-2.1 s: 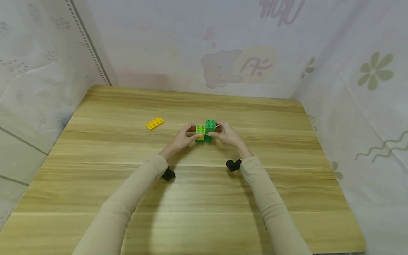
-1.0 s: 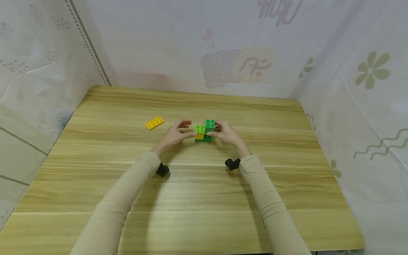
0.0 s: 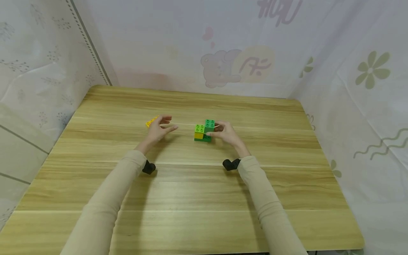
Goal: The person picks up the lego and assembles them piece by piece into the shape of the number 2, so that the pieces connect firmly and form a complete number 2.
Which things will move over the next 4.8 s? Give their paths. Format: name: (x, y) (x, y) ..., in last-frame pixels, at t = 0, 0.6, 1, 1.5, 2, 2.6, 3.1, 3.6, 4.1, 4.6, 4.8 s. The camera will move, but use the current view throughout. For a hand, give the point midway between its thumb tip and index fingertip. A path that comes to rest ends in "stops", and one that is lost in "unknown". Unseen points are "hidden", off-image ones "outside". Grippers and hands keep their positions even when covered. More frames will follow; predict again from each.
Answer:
flat yellow lego plate: (152, 121) (152, 121) (156, 122) (156, 122) (157, 122) (164, 118) (169, 116) (176, 115) (182, 113) (187, 113) (188, 113)
left hand: (168, 121) (155, 119) (150, 120) (149, 122) (151, 122) (158, 118) (164, 116) (171, 115) (177, 113) (181, 113) (183, 114)

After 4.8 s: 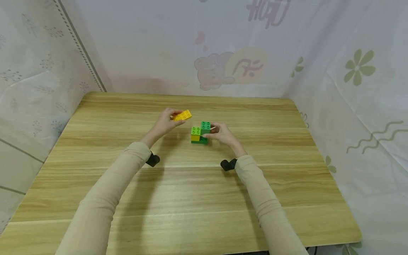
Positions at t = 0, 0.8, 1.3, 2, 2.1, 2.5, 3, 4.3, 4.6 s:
flat yellow lego plate: (182, 115) (189, 116) (191, 116) (197, 118) (198, 118) (200, 120) (201, 122) stops
left hand: (178, 117) (184, 117) (186, 117) (193, 119) (194, 119) (196, 121) (197, 122) stops

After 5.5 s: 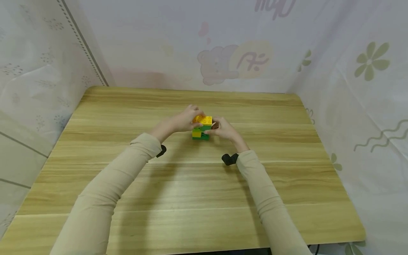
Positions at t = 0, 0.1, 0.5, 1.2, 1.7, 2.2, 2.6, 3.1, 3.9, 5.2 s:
flat yellow lego plate: (203, 120) (203, 120) (202, 121) (202, 120) (202, 121) (202, 121) (202, 121) (202, 119) (203, 103) (206, 96)
green and yellow lego assembly: (201, 131) (201, 131) (201, 131) (202, 132) (201, 132) (201, 133) (202, 133) (201, 132) (202, 117) (204, 115)
left hand: (198, 121) (198, 122) (199, 122) (192, 128) (192, 128) (192, 129) (191, 129) (191, 127) (192, 112) (193, 109)
right hand: (199, 128) (199, 128) (199, 129) (199, 128) (199, 128) (199, 128) (199, 128) (200, 126) (201, 111) (204, 106)

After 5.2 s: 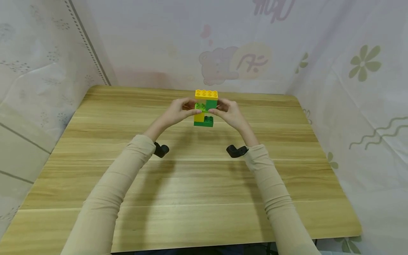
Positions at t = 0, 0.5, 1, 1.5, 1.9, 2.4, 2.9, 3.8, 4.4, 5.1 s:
flat yellow lego plate: (207, 94) (206, 93) (206, 92) (207, 92) (206, 92) (205, 92) (207, 91) (205, 95) (204, 102) (203, 108)
green and yellow lego assembly: (205, 113) (204, 113) (204, 113) (206, 113) (205, 113) (204, 113) (206, 112) (205, 116) (203, 120) (203, 125)
left hand: (194, 107) (193, 107) (193, 106) (195, 107) (194, 107) (194, 107) (195, 106) (194, 108) (193, 113) (193, 121)
right hand: (205, 105) (204, 104) (205, 103) (209, 100) (210, 96) (208, 98) (208, 100) (206, 104) (204, 109) (203, 116)

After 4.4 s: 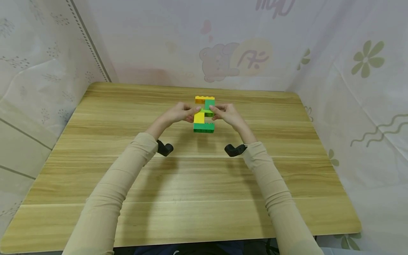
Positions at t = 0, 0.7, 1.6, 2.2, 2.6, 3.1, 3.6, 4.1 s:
flat yellow lego plate: (205, 99) (204, 105) (204, 119) (203, 120) stops
green and yellow lego assembly: (204, 117) (204, 122) (204, 135) stops
left hand: (194, 110) (194, 118) (194, 130) stops
right hand: (205, 106) (204, 113) (203, 126) (203, 128) (202, 129) (203, 132) stops

